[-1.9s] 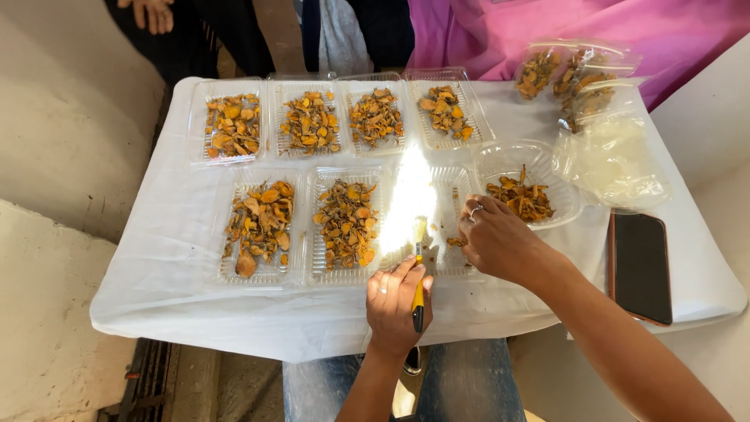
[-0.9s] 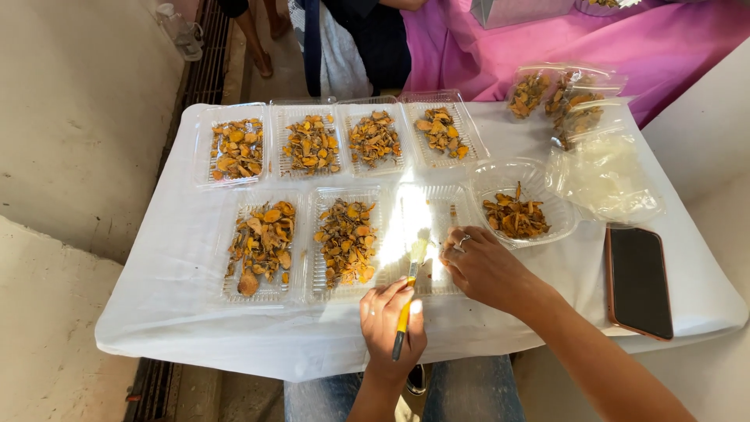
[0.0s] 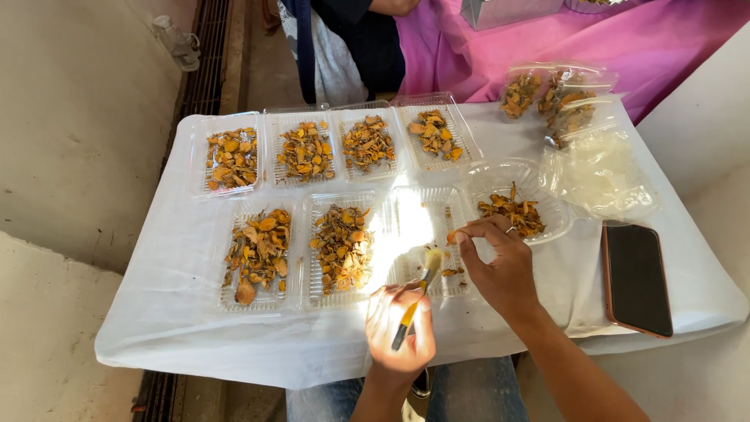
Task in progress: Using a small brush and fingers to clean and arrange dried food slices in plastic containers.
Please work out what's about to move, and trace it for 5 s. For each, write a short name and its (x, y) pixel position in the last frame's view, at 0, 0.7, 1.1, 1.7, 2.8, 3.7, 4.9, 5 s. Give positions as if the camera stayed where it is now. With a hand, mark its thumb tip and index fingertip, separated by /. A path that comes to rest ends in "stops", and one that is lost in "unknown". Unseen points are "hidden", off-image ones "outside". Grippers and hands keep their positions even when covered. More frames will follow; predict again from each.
small yellow-handled brush: (417, 297) (395, 282) (384, 289) (374, 298) (384, 289) (396, 285) (381, 286) (380, 285)
small orange dried slice: (452, 237) (449, 237) (521, 203) hidden hidden hidden hidden hidden
narrow brownish dried slice: (451, 272) (451, 272) (451, 272) hidden (448, 242) (450, 240) (522, 206) hidden
left hand: (419, 300)/(424, 297) (393, 290)/(393, 277) (387, 293)/(386, 281) (378, 301)/(376, 289) (390, 293)/(388, 280) (404, 289)/(407, 281) (386, 291)/(384, 281) (384, 291)/(382, 279)
right hand: (461, 237)/(459, 236) (463, 235)/(457, 231) (528, 211)/(530, 212) (445, 271)/(457, 277) (462, 239)/(465, 238) (458, 250)/(463, 235) (531, 209)/(532, 199) (528, 209)/(525, 191)

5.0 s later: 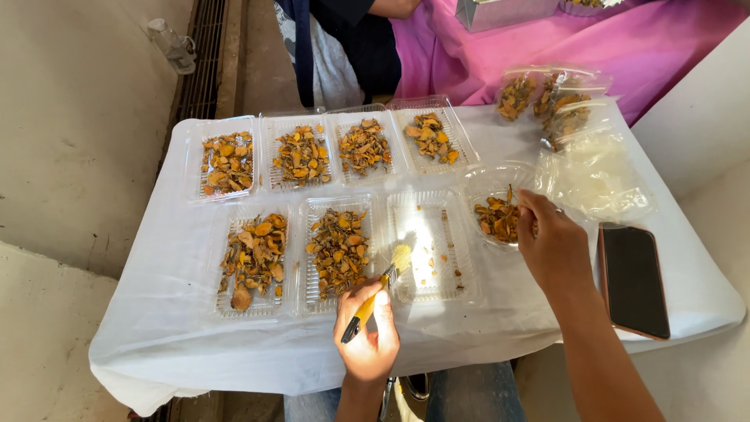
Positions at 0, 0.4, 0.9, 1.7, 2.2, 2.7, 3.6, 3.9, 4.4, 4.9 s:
small yellow-handled brush: (377, 293) (367, 298) (369, 302) (381, 296) (384, 294) (382, 306) (397, 302) (401, 306) (382, 305) (383, 308)
tiny dried slice fragment: hidden hidden hidden (435, 243) (468, 228) hidden hidden hidden hidden hidden
tiny dried slice fragment: hidden hidden hidden hidden hidden hidden (433, 247) (437, 244) (522, 207) hidden
left hand: (381, 299)/(379, 287) (371, 303)/(369, 291) (374, 305)/(370, 294) (389, 301)/(387, 288) (388, 300)/(387, 287) (387, 313)/(383, 303) (402, 310)/(402, 299) (405, 318)/(404, 303) (391, 309)/(388, 298) (390, 318)/(385, 306)
right hand: (525, 212)/(521, 195) (453, 248)/(447, 238) (437, 266)/(438, 266) (450, 249)/(440, 243) (474, 239)/(471, 231) (462, 248)/(466, 234) (438, 252)/(436, 252) (443, 249)/(441, 247) (521, 215)/(523, 214) (431, 253)/(432, 249)

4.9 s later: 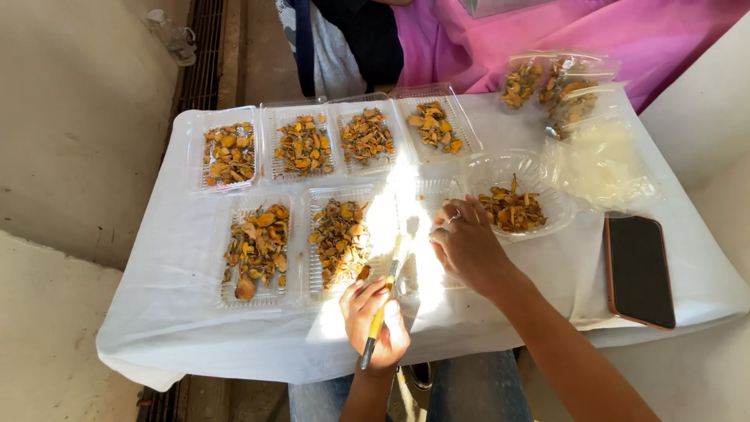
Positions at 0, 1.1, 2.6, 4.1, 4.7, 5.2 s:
small yellow-handled brush: (384, 298) (381, 295) (383, 291) (395, 285) (387, 294) (389, 286)
right hand: (433, 243)/(434, 239) (531, 204)/(531, 201) (427, 200)/(428, 202) (450, 243)/(446, 242) (506, 210)/(502, 197) (474, 258)/(473, 262)

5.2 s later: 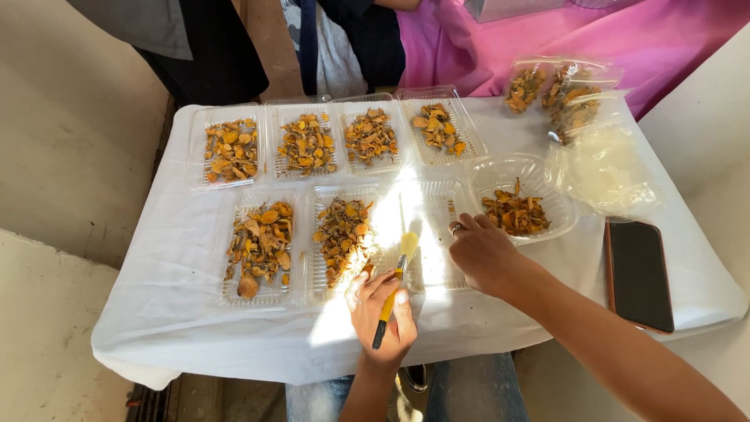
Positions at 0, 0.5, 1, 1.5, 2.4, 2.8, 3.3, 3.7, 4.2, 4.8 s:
small yellow-handled brush: (395, 287) (395, 289) (394, 293) (413, 281) (392, 299) (397, 289) (399, 286) (379, 287) (400, 280) (386, 289)
tiny dried slice fragment: hidden hidden hidden hidden hidden hidden hidden (430, 230) (431, 231) (470, 216)
left hand: (400, 295)/(400, 284) (400, 294)/(397, 285) (395, 310)/(389, 294) (415, 289)/(414, 279) (398, 300)/(398, 290) (403, 296)/(401, 286) (401, 298)/(402, 284) (381, 295)/(378, 283) (398, 288)/(399, 276) (389, 296)/(388, 279)
right hand: (478, 261)/(476, 264) (475, 269)/(478, 271) (458, 243)/(454, 238) (460, 229)/(454, 221) (504, 205)/(500, 196) (461, 219)/(461, 216) (446, 221)/(449, 221) (435, 239)/(427, 233) (437, 238)/(431, 235) (475, 221)/(472, 222)

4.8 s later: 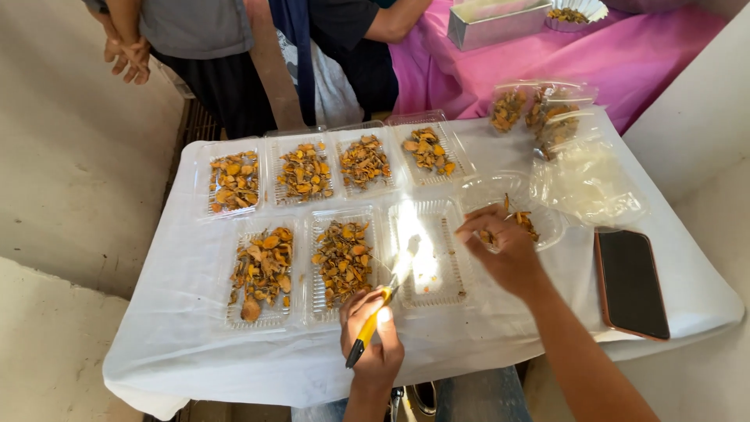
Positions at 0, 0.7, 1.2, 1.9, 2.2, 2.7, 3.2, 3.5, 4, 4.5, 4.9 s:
left hand: (383, 313)/(382, 297) (388, 317)/(387, 304) (391, 320)/(394, 305) (397, 322)/(394, 313) (396, 320)/(391, 314) (396, 320)/(392, 311) (393, 325)/(389, 314) (391, 317)/(388, 306) (392, 306)/(390, 295) (391, 313)/(387, 306) (393, 315)/(388, 309)
right hand: (464, 237)/(461, 238) (439, 273)/(437, 270) (422, 266)/(423, 266) (509, 229)/(516, 227) (461, 282)/(467, 290) (464, 277)/(467, 284) (437, 260)/(435, 259) (440, 263)/(437, 259) (440, 271)/(436, 264) (514, 229)/(510, 229) (464, 255)/(462, 258)

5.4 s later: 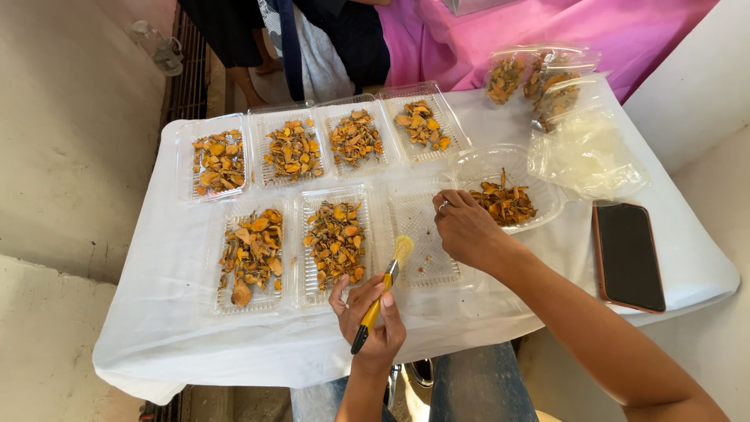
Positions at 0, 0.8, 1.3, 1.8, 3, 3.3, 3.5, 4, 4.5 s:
small yellow-handled brush: (382, 293) (400, 289) (383, 292) (372, 295) (375, 292) (374, 292) (374, 293) (375, 293) (390, 291)
left hand: (387, 296)/(383, 290) (408, 291)/(405, 284) (390, 300)/(387, 292) (380, 301)/(375, 291) (380, 298)/(375, 290) (379, 300)/(374, 291) (378, 300)/(373, 292) (381, 298)/(375, 289) (393, 307)/(389, 292)
right hand: (451, 230)/(448, 229) (430, 237)/(428, 237) (520, 198)/(514, 197) (423, 276)/(421, 264) (428, 250)/(428, 253) (433, 265)/(427, 257) (430, 264)/(434, 265) (435, 260)/(440, 264) (435, 226)/(430, 227)

